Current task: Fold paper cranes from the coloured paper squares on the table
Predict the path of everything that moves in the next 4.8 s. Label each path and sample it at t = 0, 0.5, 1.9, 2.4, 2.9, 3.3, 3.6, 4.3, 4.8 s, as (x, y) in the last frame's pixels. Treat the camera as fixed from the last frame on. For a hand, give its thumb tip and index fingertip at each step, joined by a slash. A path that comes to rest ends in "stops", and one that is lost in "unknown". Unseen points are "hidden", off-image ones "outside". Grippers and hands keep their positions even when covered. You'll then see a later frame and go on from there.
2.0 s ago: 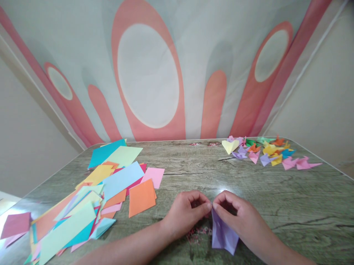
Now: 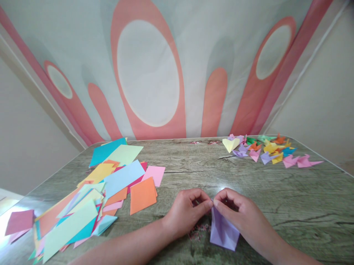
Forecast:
partly folded lavender origami paper: (223, 229) (225, 226) (224, 219) (214, 208) (205, 203) (203, 204) (204, 206) (209, 201) (214, 203)
left hand: (213, 203)/(212, 210) (215, 206)/(214, 213) (214, 211)/(218, 214) (220, 219)/(212, 190) (198, 199)/(210, 195) (201, 197)/(207, 194) (208, 199)/(207, 196) (200, 188)/(200, 182) (212, 198)/(213, 202)
right hand: (215, 201)/(217, 209) (215, 200)/(217, 208) (218, 197)/(216, 200) (220, 193)/(220, 197) (219, 197)/(216, 199) (218, 199)/(215, 203) (217, 203)/(212, 199) (221, 199)/(221, 204) (220, 198)/(218, 200)

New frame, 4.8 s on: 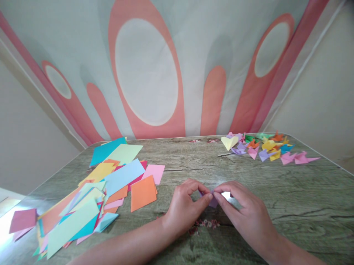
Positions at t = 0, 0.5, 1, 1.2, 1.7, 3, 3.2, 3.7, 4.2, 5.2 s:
partly folded lavender origami paper: (212, 199) (213, 201) (213, 203) (213, 202) (210, 197) (210, 203) (209, 203) (206, 203) (206, 203) (211, 217)
left hand: (210, 194)/(211, 198) (210, 197)/(212, 202) (210, 198)/(211, 203) (211, 198)/(211, 203) (205, 192)/(206, 195) (207, 191)/(206, 195) (209, 193)/(209, 196) (207, 191)/(206, 194) (207, 188)/(201, 193) (210, 202)/(209, 206)
right hand: (218, 195)/(216, 196) (219, 197)/(213, 196) (219, 198)/(215, 198) (218, 197)/(215, 199) (218, 196)/(213, 192) (214, 199)/(210, 198) (215, 198)/(212, 205) (215, 199)/(211, 204) (213, 202)/(208, 200) (213, 206)/(214, 212)

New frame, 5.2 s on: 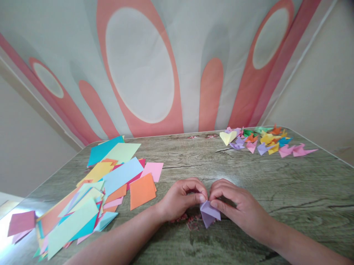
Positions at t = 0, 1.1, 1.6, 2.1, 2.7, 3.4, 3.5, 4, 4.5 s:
partly folded lavender origami paper: (209, 213) (208, 194) (207, 195) (209, 201) (209, 206) (208, 207) (208, 207) (205, 189) (209, 195)
left hand: (209, 198)/(208, 202) (203, 192)/(207, 191) (203, 192)/(206, 184) (208, 195)/(208, 197) (207, 195)/(205, 200) (206, 196)/(206, 200) (206, 195)/(206, 200) (201, 183)/(198, 186) (204, 203)/(209, 180)
right hand: (211, 201)/(213, 207) (216, 193)/(216, 195) (215, 190)/(212, 191) (215, 193)/(213, 197) (217, 192)/(217, 200) (213, 194)/(214, 201) (214, 194)/(215, 200) (212, 196)/(212, 193) (216, 191)/(212, 190)

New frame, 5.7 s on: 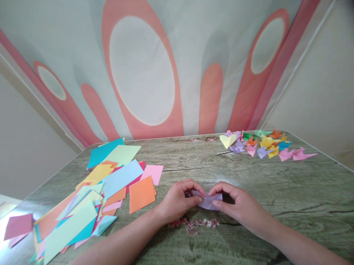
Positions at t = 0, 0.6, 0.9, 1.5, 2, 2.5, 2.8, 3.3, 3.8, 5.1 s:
partly folded lavender origami paper: (207, 201) (206, 200) (207, 199) (207, 199) (206, 197) (211, 209) (212, 203) (217, 207) (217, 210) (215, 208)
left hand: (201, 200)/(206, 198) (201, 197)/(206, 194) (202, 199)/(206, 196) (203, 198)/(207, 197) (205, 199)/(208, 198) (208, 205)/(211, 206) (204, 198)/(208, 190) (206, 204)/(214, 202) (205, 199)/(213, 206) (208, 196)/(205, 203)
right hand: (215, 203)/(210, 198) (215, 198)/(209, 196) (215, 200)/(209, 196) (212, 200)/(207, 200) (213, 200)/(212, 202) (213, 198)/(214, 203) (218, 191)/(213, 191) (219, 193)/(210, 189) (214, 197)/(210, 187) (214, 197)/(212, 198)

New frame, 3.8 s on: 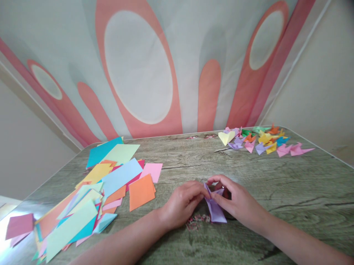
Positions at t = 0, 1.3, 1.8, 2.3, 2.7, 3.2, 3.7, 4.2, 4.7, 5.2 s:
partly folded lavender origami paper: (215, 205) (213, 204) (213, 205) (212, 206) (212, 206) (211, 208) (205, 199) (211, 203) (212, 205) (209, 203)
left hand: (203, 195)/(211, 201) (207, 192)/(204, 199) (208, 193)/(206, 202) (205, 192)/(205, 202) (205, 190)/(204, 201) (205, 190)/(205, 198) (200, 186)/(200, 189) (203, 192)/(204, 191) (210, 193)/(210, 197) (204, 196)/(206, 192)
right hand: (212, 193)/(209, 184) (213, 193)/(211, 194) (212, 195)/(207, 194) (213, 195)/(210, 197) (213, 196)/(209, 198) (212, 201)/(206, 201) (214, 194)/(209, 192) (214, 195)/(210, 195) (213, 194)/(210, 198) (212, 193)/(210, 195)

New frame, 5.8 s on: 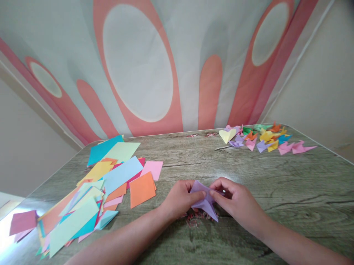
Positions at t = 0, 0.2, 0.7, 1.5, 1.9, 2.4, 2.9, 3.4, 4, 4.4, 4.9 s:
partly folded lavender origami paper: (205, 199) (205, 200) (206, 189) (201, 195) (202, 198) (203, 200) (203, 202) (203, 203) (199, 199) (200, 199) (202, 197)
left hand: (209, 194)/(206, 198) (209, 199)/(208, 195) (215, 206)/(209, 178) (208, 194)/(204, 193) (207, 197)/(203, 194) (209, 194)/(203, 194) (208, 192)/(203, 195) (211, 192)/(205, 196) (209, 186)/(202, 192) (211, 188)/(205, 195) (209, 189)/(207, 190)
right hand: (211, 192)/(210, 196) (213, 192)/(211, 196) (215, 185)/(215, 188) (207, 193)/(210, 197) (207, 193)/(211, 199) (207, 194)/(211, 200) (207, 195)/(210, 202) (205, 196)/(211, 202) (208, 203)/(204, 200) (209, 200)/(207, 205) (209, 192)/(211, 199)

